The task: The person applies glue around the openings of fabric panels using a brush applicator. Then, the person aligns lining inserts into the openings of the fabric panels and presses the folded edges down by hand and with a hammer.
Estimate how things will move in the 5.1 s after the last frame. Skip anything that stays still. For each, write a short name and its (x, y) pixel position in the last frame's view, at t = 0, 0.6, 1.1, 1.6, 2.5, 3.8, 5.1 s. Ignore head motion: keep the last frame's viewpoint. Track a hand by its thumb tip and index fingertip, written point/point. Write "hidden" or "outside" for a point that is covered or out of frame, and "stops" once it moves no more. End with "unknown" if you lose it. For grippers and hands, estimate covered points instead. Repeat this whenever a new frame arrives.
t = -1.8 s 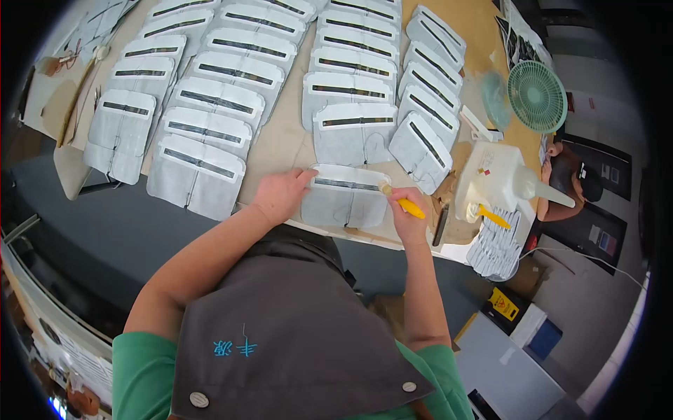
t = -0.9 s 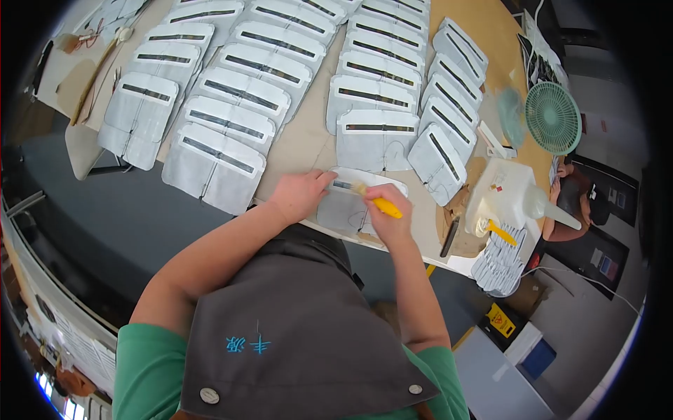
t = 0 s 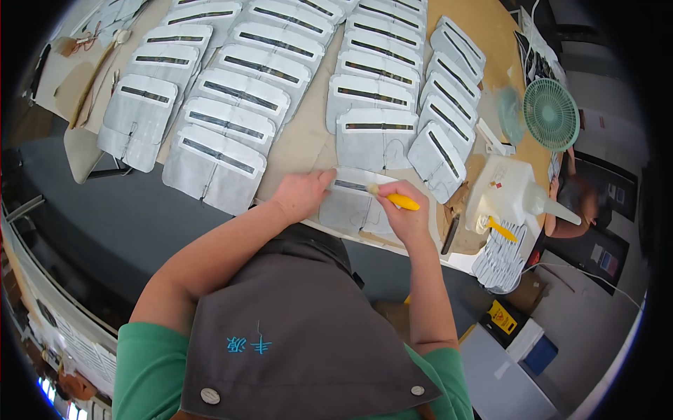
yellow glue brush: (395, 198) (419, 205) (420, 206) (417, 181) (387, 147) (412, 145) (440, 167)
grey slotted fabric panel: (356, 203) (363, 201) (364, 203) (370, 205) (339, 186) (362, 172) (349, 149)
grey slotted fabric panel: (376, 138) (376, 138) (376, 138) (376, 138) (376, 138) (364, 125) (365, 113)
left hand: (328, 195)/(331, 176) (327, 193)/(331, 173) (327, 194)/(331, 175) (334, 191)/(340, 170) (309, 191)/(333, 176) (338, 117)/(336, 112) (343, 189)/(357, 173)
right hand: (381, 199)/(383, 194) (403, 202)/(407, 201) (405, 203)/(408, 201) (407, 177)/(416, 166) (369, 175)/(380, 138) (396, 175)/(399, 144) (427, 170)/(426, 161)

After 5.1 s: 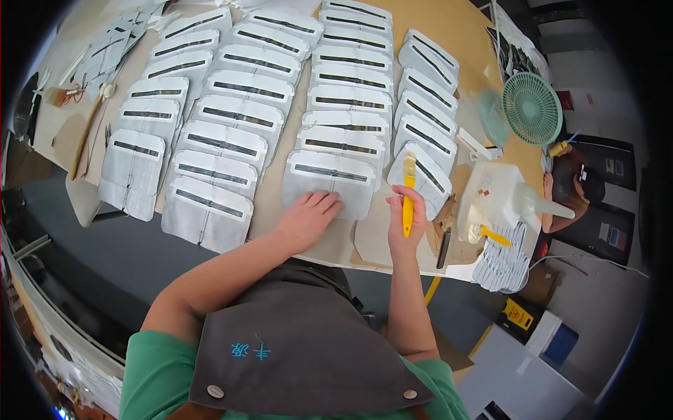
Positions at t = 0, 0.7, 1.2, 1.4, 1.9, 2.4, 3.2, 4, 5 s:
yellow glue brush: (408, 196) (499, 239) (499, 235) (502, 233) (500, 235) (500, 235) hidden hidden hidden
grey slotted fabric panel: (329, 184) (320, 178) (317, 178) (315, 178) (314, 176) (315, 176) (316, 176) (352, 160) hidden
translucent funnel-shaped glue pot cover: (539, 204) (539, 204) (539, 204) (539, 204) (541, 204) (519, 249) (491, 233) hidden hidden
right hand: (403, 196)/(401, 186) (498, 240)/(498, 240) (485, 224)/(485, 227) (488, 229)/(490, 233) (549, 196)/(548, 196) (533, 247)/(528, 248) (496, 225)/(501, 227) (464, 193)/(471, 194) (72, 162)/(69, 142)

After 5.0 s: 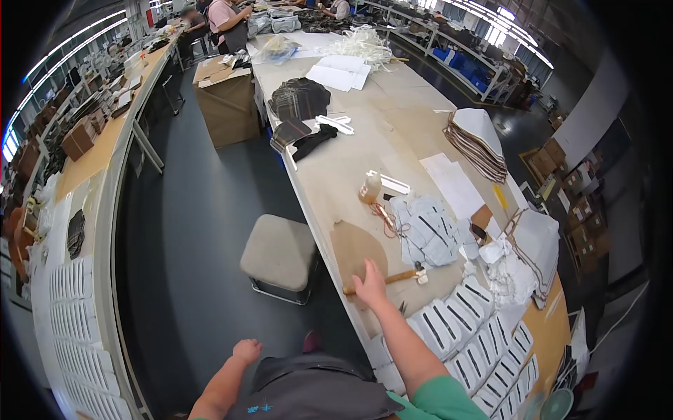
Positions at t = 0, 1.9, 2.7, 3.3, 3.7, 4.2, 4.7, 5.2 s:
grey padded stool: (279, 252) (276, 259) (229, 218) stops
dark plaid fabric panel: (290, 133) (290, 133) (288, 127) (328, 110) (328, 113) (303, 108) stops
left hand: (263, 347)/(258, 347) (306, 279)/(313, 270) (270, 128)/(275, 127) (317, 102)/(325, 106) (318, 99)/(323, 104) (287, 108)/(285, 109) (304, 104)/(308, 93) (303, 112)/(309, 104)
right hand: (353, 277)/(365, 259) (316, 230)/(328, 204) (316, 230)/(329, 203) (332, 164)/(343, 166) (343, 119)/(344, 121) (319, 104)/(322, 105) (315, 112)/(321, 109) (312, 114)/(320, 108)

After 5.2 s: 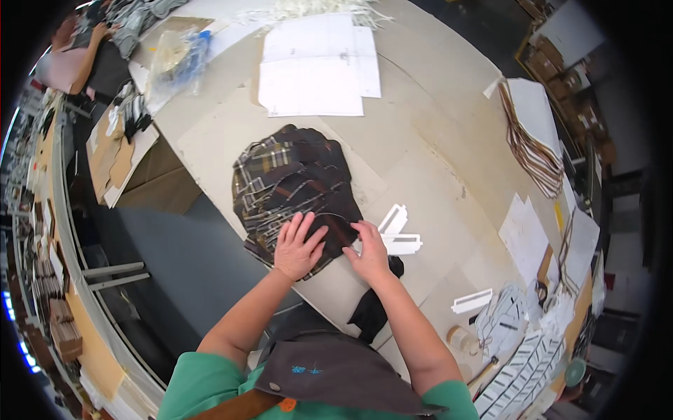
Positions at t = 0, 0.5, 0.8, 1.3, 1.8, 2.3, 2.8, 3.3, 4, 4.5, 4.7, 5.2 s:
grey padded stool: (284, 350) (284, 350) (284, 350) (284, 350) (284, 350) (284, 350) (280, 365) (307, 379) (323, 386) hidden hidden hidden
black cloth: (371, 308) (364, 293) (373, 303) (360, 282) (337, 272) stops
left hand: (322, 244)/(327, 227) (320, 241)/(325, 226) (331, 253)/(334, 233) (366, 316)/(378, 304) (386, 373)/(379, 371) (368, 367)/(367, 365) (307, 376)/(309, 360) (345, 389)/(347, 382) (348, 370)/(350, 364) (337, 356)/(337, 350) (348, 346)/(347, 341) (382, 406)/(387, 406)
right hand: (345, 248)/(353, 226) (360, 319)/(364, 297) (387, 330)/(394, 316) (420, 369)/(423, 366) (415, 360)/(427, 346) (409, 357)/(418, 340) (407, 359)/(411, 345) (405, 363)/(407, 349) (406, 365)/(411, 352) (405, 367)/(409, 353) (404, 366)/(409, 351) (405, 407)/(406, 400)

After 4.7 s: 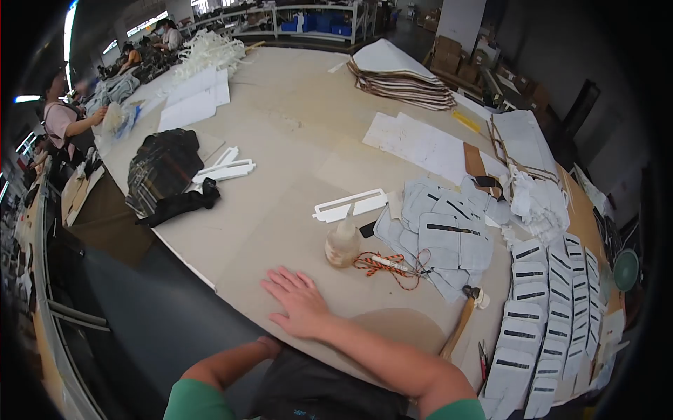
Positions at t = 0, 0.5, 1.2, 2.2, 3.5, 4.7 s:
wooden-handled hammer: (459, 329) (459, 329) (459, 329) (459, 329) (463, 365) (472, 344)
brown rounded mat: (397, 333) (397, 333) (397, 333) (397, 333) (401, 349) (392, 347)
white pen-like tool with orange cord: (390, 265) (390, 265) (390, 265) (390, 265) (390, 265) (423, 269)
left hand: (275, 361)/(274, 355) (286, 408)/(292, 408) outside/(368, 410) (343, 410)/(346, 407) (393, 370)/(397, 334) (411, 279)/(410, 273)
right hand: (273, 313)/(265, 281) (318, 406)/(319, 394) (367, 409)/(357, 419) (328, 413)/(323, 387) (458, 376)/(474, 347) (430, 370)/(435, 358)

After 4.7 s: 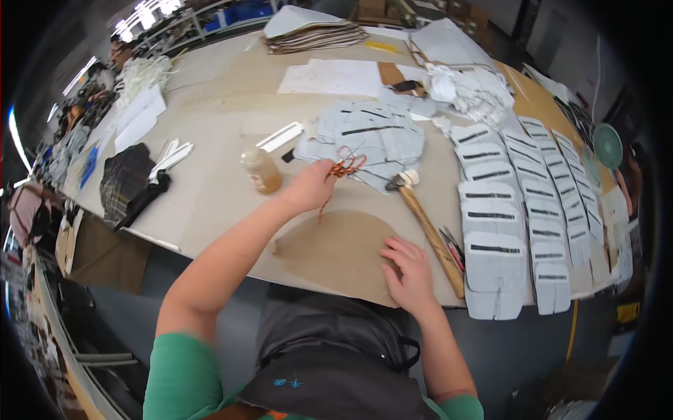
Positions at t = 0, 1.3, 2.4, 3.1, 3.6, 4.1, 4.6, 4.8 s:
white pen-like tool with orange cord: (341, 169) (442, 158) stops
purple eyeglasses: hidden hidden hidden hidden hidden hidden (378, 355) (356, 339)
left hand: (332, 182)/(332, 178) (340, 329)/(340, 337) (317, 355)/(326, 347) (317, 358)/(335, 350) (317, 355)/(334, 349) (323, 352)/(338, 344) (319, 351)/(331, 343) (312, 337)/(324, 334)
right hand: (387, 268)/(385, 253) (370, 319)/(367, 315) (375, 349)/(372, 341) (367, 349)/(369, 344) (368, 349)/(366, 341) (365, 360)/(362, 348) (392, 353)/(386, 338) (375, 338)/(373, 320)

